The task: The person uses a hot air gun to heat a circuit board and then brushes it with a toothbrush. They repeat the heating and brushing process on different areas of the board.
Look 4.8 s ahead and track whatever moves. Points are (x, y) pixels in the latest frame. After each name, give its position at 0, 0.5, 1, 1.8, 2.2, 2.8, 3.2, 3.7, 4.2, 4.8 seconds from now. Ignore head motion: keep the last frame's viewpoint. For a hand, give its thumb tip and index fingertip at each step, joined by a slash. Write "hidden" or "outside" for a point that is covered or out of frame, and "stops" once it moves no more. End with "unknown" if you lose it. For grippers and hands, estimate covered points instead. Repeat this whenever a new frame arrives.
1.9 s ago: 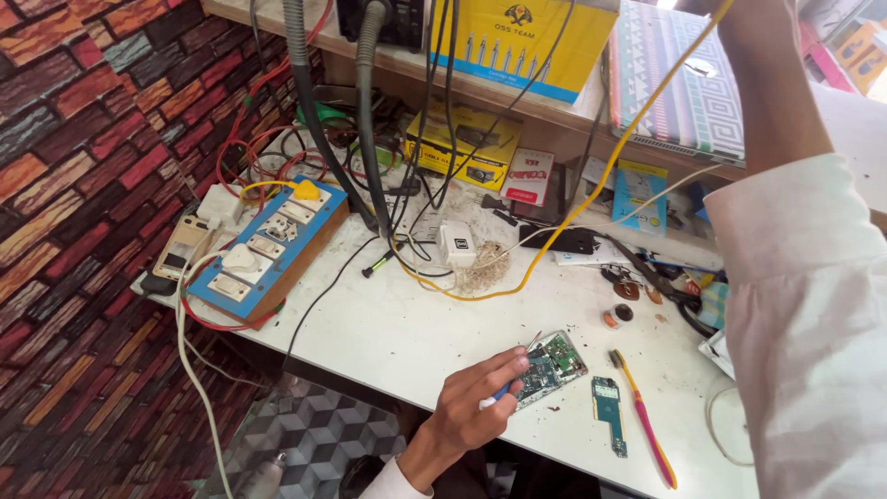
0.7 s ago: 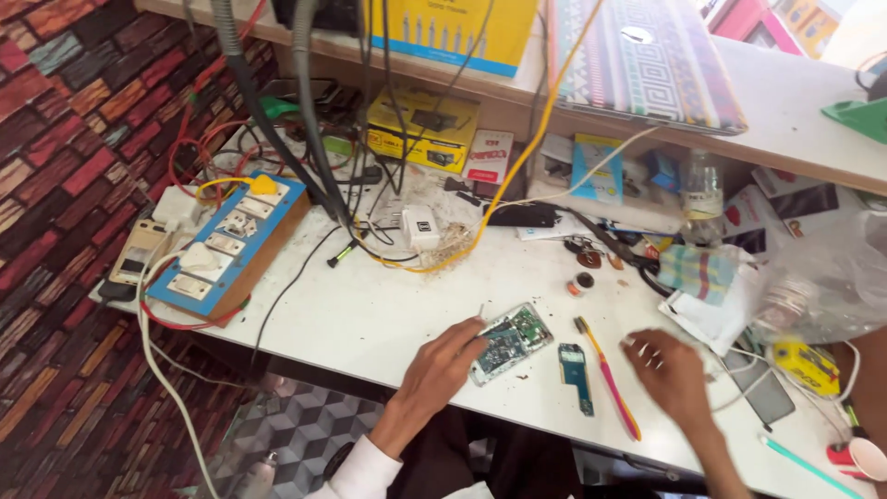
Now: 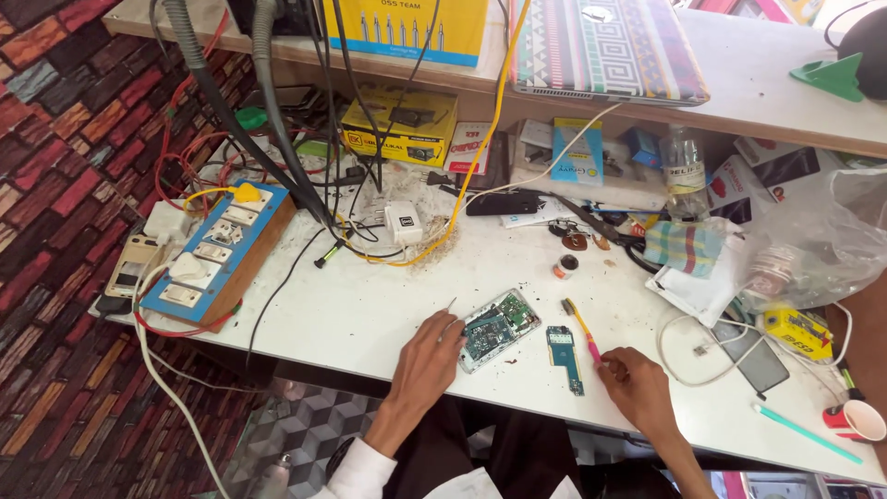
pink and yellow toothbrush: (590, 347) (580, 358) (566, 360) (571, 360) (572, 358) (575, 354) (575, 346) (559, 344) (555, 347) (573, 343)
small blue screwdriver: (441, 320) (419, 283) stops
small circuit board with flex cable: hidden hidden hidden hidden hidden hidden (492, 318) (507, 335) (503, 338) hidden
left hand: (459, 339)/(459, 322) (476, 347)/(476, 326) (481, 347)/(477, 326) (481, 348)/(485, 321) (480, 348)/(488, 321) (486, 345)/(494, 330) (498, 328)/(493, 308) (538, 348)/(526, 350) (544, 359)/(525, 352) (494, 354)/(486, 313)
right hand: (602, 369)/(607, 360) (594, 379)/(593, 369) (581, 380)/(583, 365) (584, 380)/(587, 369) (586, 380)/(588, 369) (589, 377)/(591, 368) (588, 368)/(582, 369) (581, 369)/(577, 356) (584, 371)/(573, 354) (588, 364)/(586, 357)

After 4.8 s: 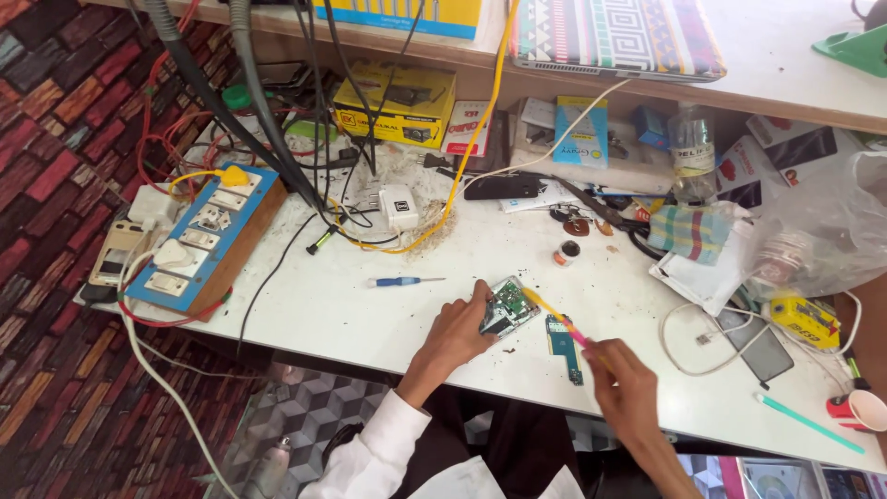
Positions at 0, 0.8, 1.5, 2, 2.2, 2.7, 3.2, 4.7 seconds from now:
pink and yellow toothbrush: (574, 333) (551, 349) (556, 350) (551, 357) (541, 361) (532, 352) (530, 351) (575, 347)
left hand: (493, 341)/(485, 299) (464, 329)/(470, 306) (477, 342)/(478, 313) (485, 352)/(481, 328) (483, 349)/(482, 325) (481, 349)/(483, 323) (481, 347)/(481, 322) (472, 327)/(504, 315)
right hand: (590, 353)/(588, 346) (568, 364)/(563, 348) (572, 367)/(568, 352) (574, 383)/(561, 354) (562, 392)/(547, 359) (548, 381)/(538, 352) (551, 379)/(538, 354) (594, 369)/(585, 343)

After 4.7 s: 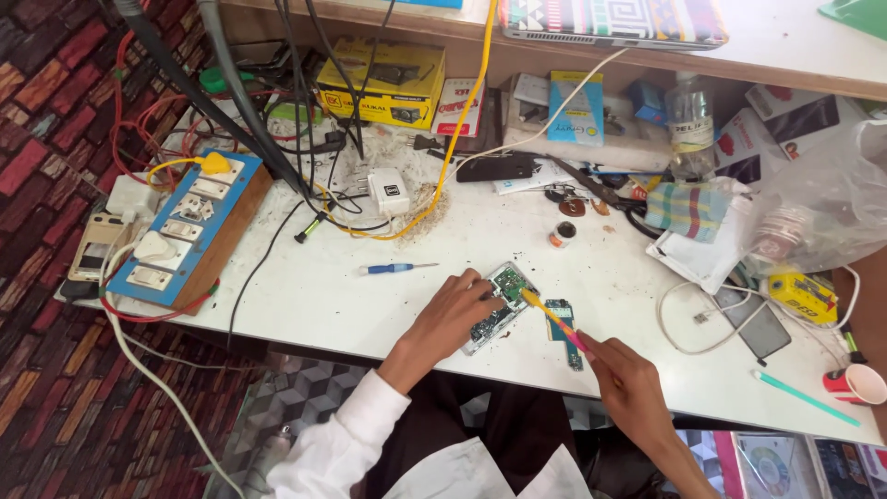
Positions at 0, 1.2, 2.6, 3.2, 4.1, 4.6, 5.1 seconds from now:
pink and yellow toothbrush: (571, 334) (545, 338) (542, 356) (545, 354) (596, 317) (597, 315) (545, 340)
left hand: (466, 317)/(498, 304) (476, 331)/(476, 299) (473, 329)/(472, 298) (473, 321)/(471, 300) (473, 346)/(475, 309) (491, 336)/(486, 323) (479, 330)/(474, 313)
right hand: (590, 356)/(580, 329) (565, 358)/(549, 332) (563, 376)/(545, 349) (569, 372)/(552, 352) (616, 341)/(605, 317) (618, 342)/(604, 315) (566, 361)/(551, 338)

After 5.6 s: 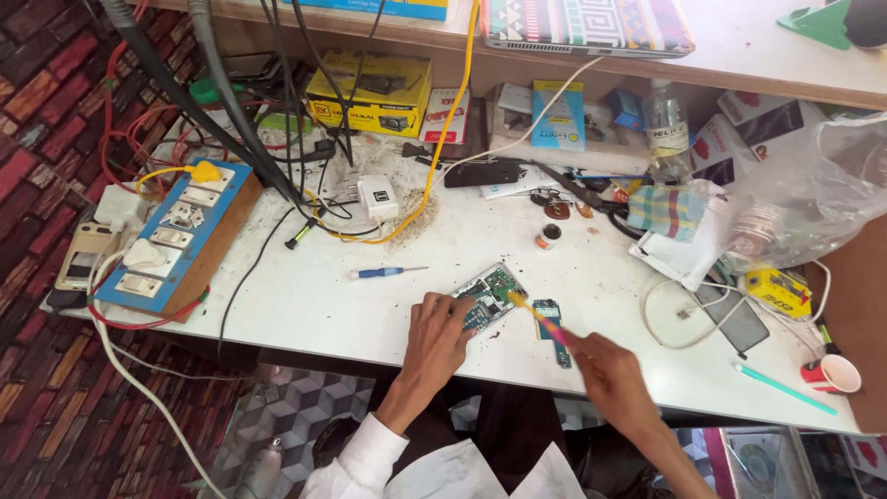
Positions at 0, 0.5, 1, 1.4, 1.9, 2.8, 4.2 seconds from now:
pink and yellow toothbrush: (556, 333) (577, 333) (588, 332) (591, 329) (589, 330) (589, 328) (603, 320)
left hand: (470, 333)/(471, 301) (464, 328)/(475, 316) (454, 323)/(444, 291) (452, 329)/(447, 296) (458, 302)/(461, 289) (449, 278)/(451, 269) (470, 290)/(480, 281)
right hand: (576, 354)/(564, 332) (595, 354)/(586, 328) (605, 351)/(597, 330) (609, 350)/(601, 329) (607, 349)/(597, 330) (608, 349)/(598, 329) (625, 344)/(616, 320)

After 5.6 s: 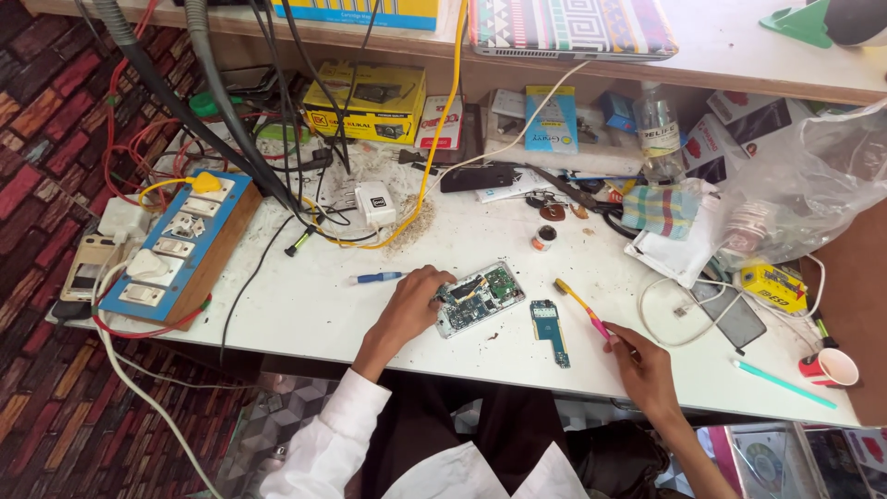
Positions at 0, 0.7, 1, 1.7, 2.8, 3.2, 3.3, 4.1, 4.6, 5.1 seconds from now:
pink and yellow toothbrush: (596, 320) (592, 319) (585, 317) (580, 311) stops
opened phone with exposed circuit board: (478, 299) (493, 314) stops
small circuit board with flex cable: (449, 294) (473, 328) (481, 334) (483, 333) hidden hidden hidden hidden hidden hidden
left hand: (437, 303)/(452, 282) (470, 347)/(462, 326) (477, 354)/(471, 332) (479, 349)/(476, 328) (445, 325)/(449, 316) (449, 330)/(448, 323) (451, 330)/(448, 326) (452, 332)/(447, 330) (451, 328)/(447, 322) (461, 327)/(481, 290)
right hand: (614, 342)/(606, 325) (611, 339)/(603, 323) (605, 338)/(594, 318) (599, 325)/(592, 313) (516, 100)/(520, 70) unknown

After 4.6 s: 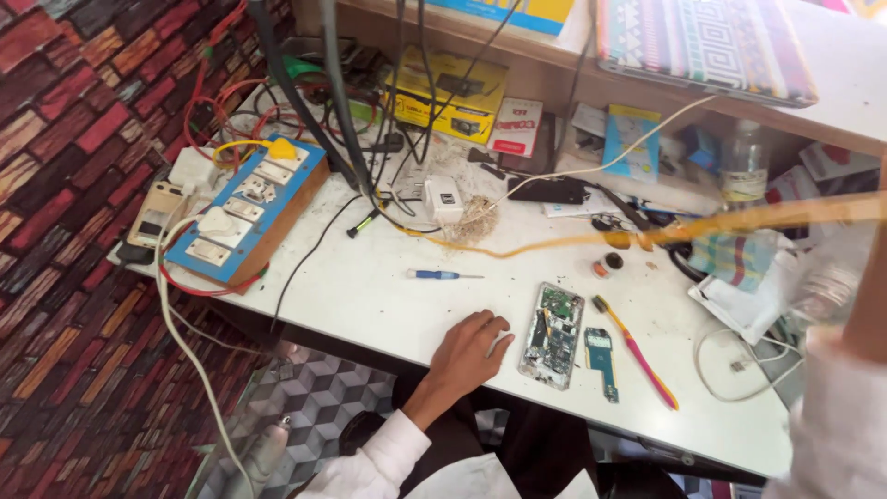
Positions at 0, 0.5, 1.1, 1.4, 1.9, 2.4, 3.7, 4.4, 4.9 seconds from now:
yellow soldering iron: hidden (730, 361) (716, 367) (721, 366) (722, 364) (713, 368) (638, 380) stops
left hand: (509, 337)/(505, 330) (517, 338)/(546, 305) (521, 322)/(547, 316) (529, 315)/(546, 311) (535, 308)/(535, 304) (557, 326)/(571, 304) (465, 308)/(462, 273) stops
right hand: (558, 45)/(576, 57) (774, 373)/(762, 383) (753, 383)/(741, 380) (759, 383)/(748, 381) (760, 383)/(749, 382) (750, 385)/(739, 382) (658, 380)/(655, 388) stops

